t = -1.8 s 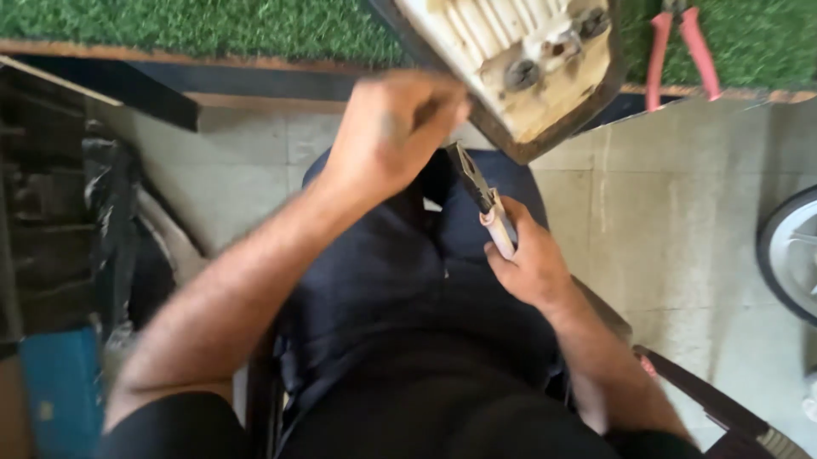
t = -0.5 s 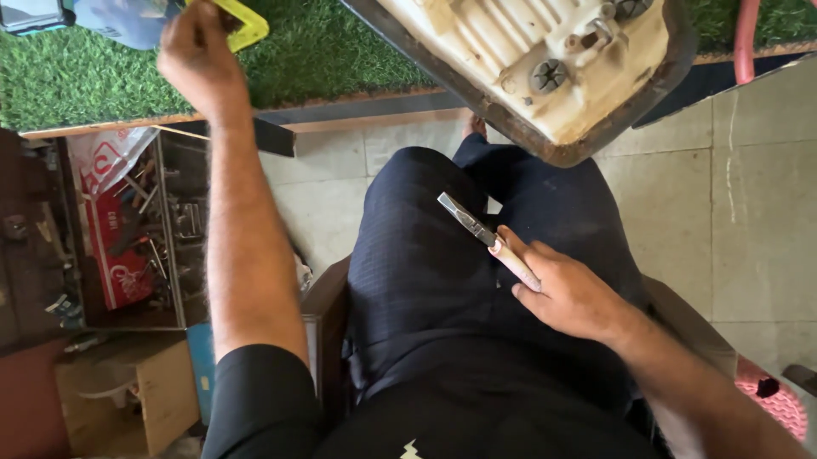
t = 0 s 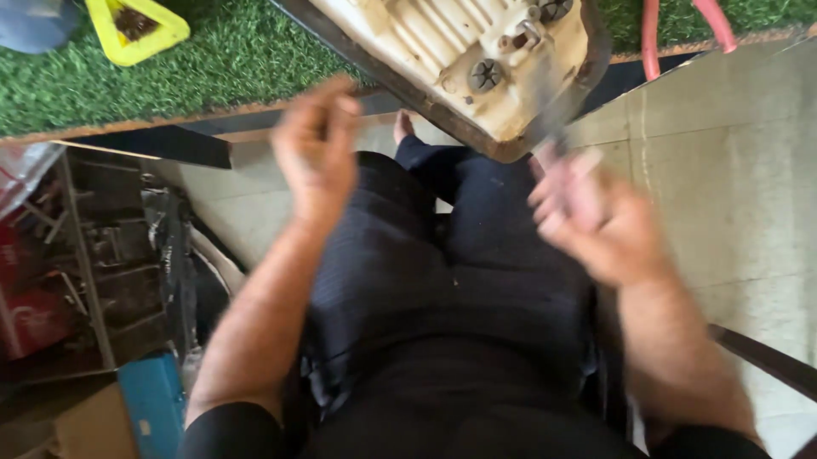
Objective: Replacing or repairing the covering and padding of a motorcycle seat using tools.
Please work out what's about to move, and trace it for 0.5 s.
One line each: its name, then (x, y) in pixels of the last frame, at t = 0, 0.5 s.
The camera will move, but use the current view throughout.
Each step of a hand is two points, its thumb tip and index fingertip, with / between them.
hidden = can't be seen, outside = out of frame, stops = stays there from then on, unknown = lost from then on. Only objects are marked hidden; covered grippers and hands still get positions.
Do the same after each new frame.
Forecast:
pale pink-handled combination pliers: (557, 153) outside
left hand: (348, 100)/(345, 83) (365, 94)/(335, 78)
right hand: (551, 210)/(551, 168) (741, 9)/outside

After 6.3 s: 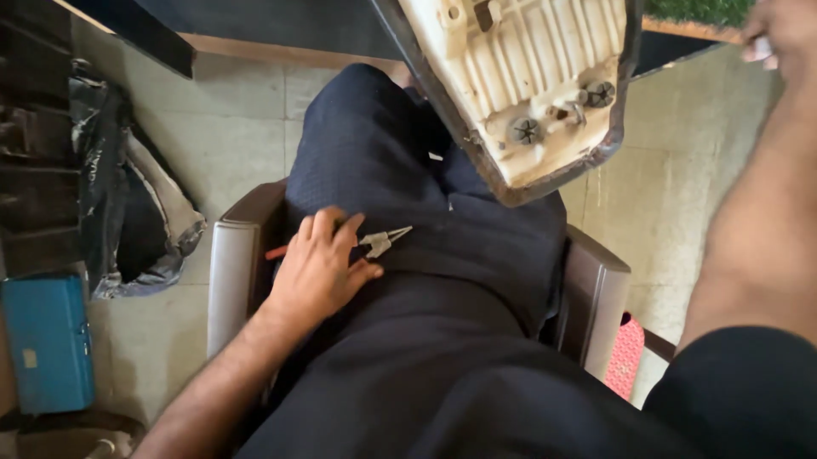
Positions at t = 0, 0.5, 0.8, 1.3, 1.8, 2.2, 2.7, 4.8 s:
pale pink-handled combination pliers: hidden (552, 232) (545, 202) (534, 198) (518, 204) (521, 204) (544, 191) (482, 213)
red-handled needle-nose pliers: (357, 247) (374, 253) stops
motorcycle seat with cream plastic base: (523, 70) (522, 81) (536, 74) (533, 68) (529, 65) (535, 61) (528, 45) (494, 25)
left hand: (376, 266)/(359, 214) (450, 95)/(424, 57) (460, 103)/(433, 61) (464, 104)/(434, 55) (461, 94)/(424, 44) (464, 91)/(426, 39) (462, 105)/(427, 62) outside

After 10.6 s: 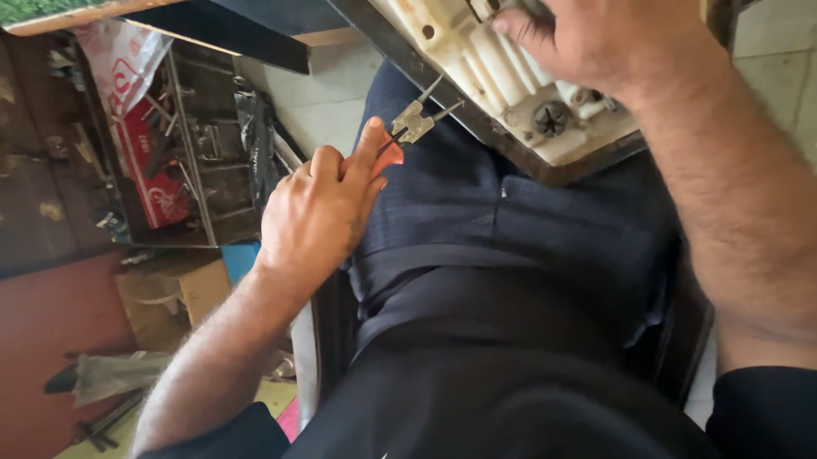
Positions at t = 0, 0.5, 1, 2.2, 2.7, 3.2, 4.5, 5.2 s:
pale pink-handled combination pliers: hidden hidden hidden hidden outside outside (567, 181) (550, 192)
red-handled needle-nose pliers: (392, 143) (398, 155) (406, 173) (334, 164) (376, 237) (405, 248) stops
motorcycle seat with cream plastic base: hidden hidden (517, 37) (470, 19) (470, 19) (470, 19) (500, 9) (508, 8)
left hand: (382, 183)/(376, 124) (394, 198)/(372, 141) (397, 220)/(374, 158) (367, 216)/(351, 153) (380, 259)/(354, 222) (381, 195)/(364, 131) (446, 61)/outside (449, 64)/outside

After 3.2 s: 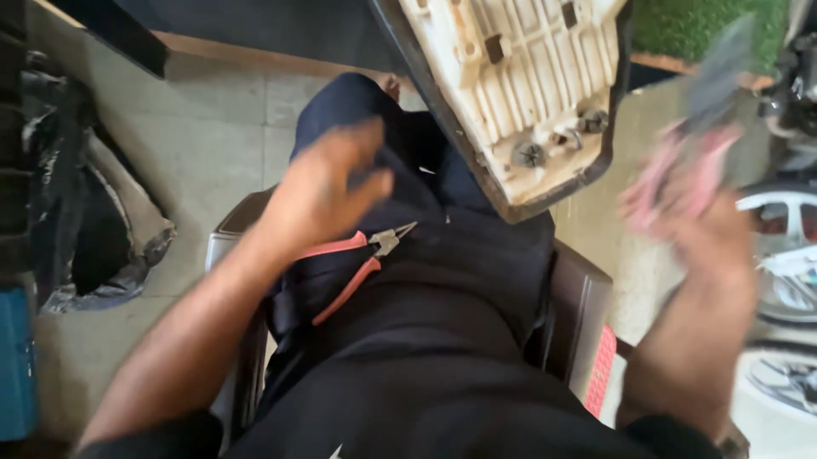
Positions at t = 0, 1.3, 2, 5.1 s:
pale pink-handled combination pliers: (697, 138) (515, 193) (510, 198) (518, 229)
motorcycle seat with cream plastic base: (517, 70) (508, 59) (505, 61) (493, 67)
left hand: (384, 187)/(372, 129) (450, 87)/(407, 39) (447, 91)/(415, 35) outside
right hand: (657, 215)/(653, 157) (529, 235)/(533, 192) (532, 249)/(539, 195) (527, 279)/(510, 255)

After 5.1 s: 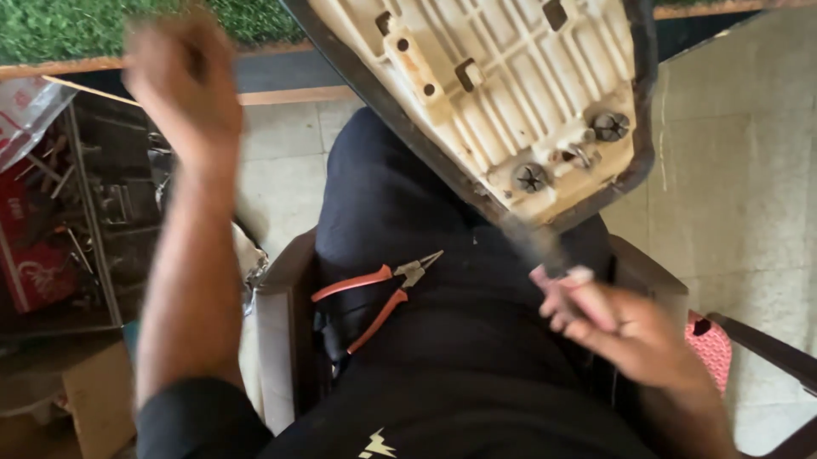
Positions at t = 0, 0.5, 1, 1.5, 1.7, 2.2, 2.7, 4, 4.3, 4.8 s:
pale pink-handled combination pliers: (557, 270) (799, 12) hidden hidden hidden hidden hidden hidden hidden hidden
red-handled needle-nose pliers: (389, 286) (394, 285) (386, 283) (434, 291) (538, 313) (579, 265) (519, 255) (545, 268) (538, 275) (534, 271)
motorcycle seat with cream plastic base: (498, 70) (498, 70) (498, 70) (498, 70) (498, 70) (515, 106) (515, 134) (526, 157) stops
left hand: (216, 38)/(217, 41) (404, 312)/(387, 264) (369, 333)/(362, 292) (442, 391)/(442, 339) (498, 387)/(511, 334) (417, 141)/(391, 101) (436, 143)/(434, 96) (463, 184)/(452, 190) (399, 178)/(392, 178) (398, 322)/(409, 293)
right hand: (568, 333)/(549, 300) (770, 30)/(782, 13) unknown

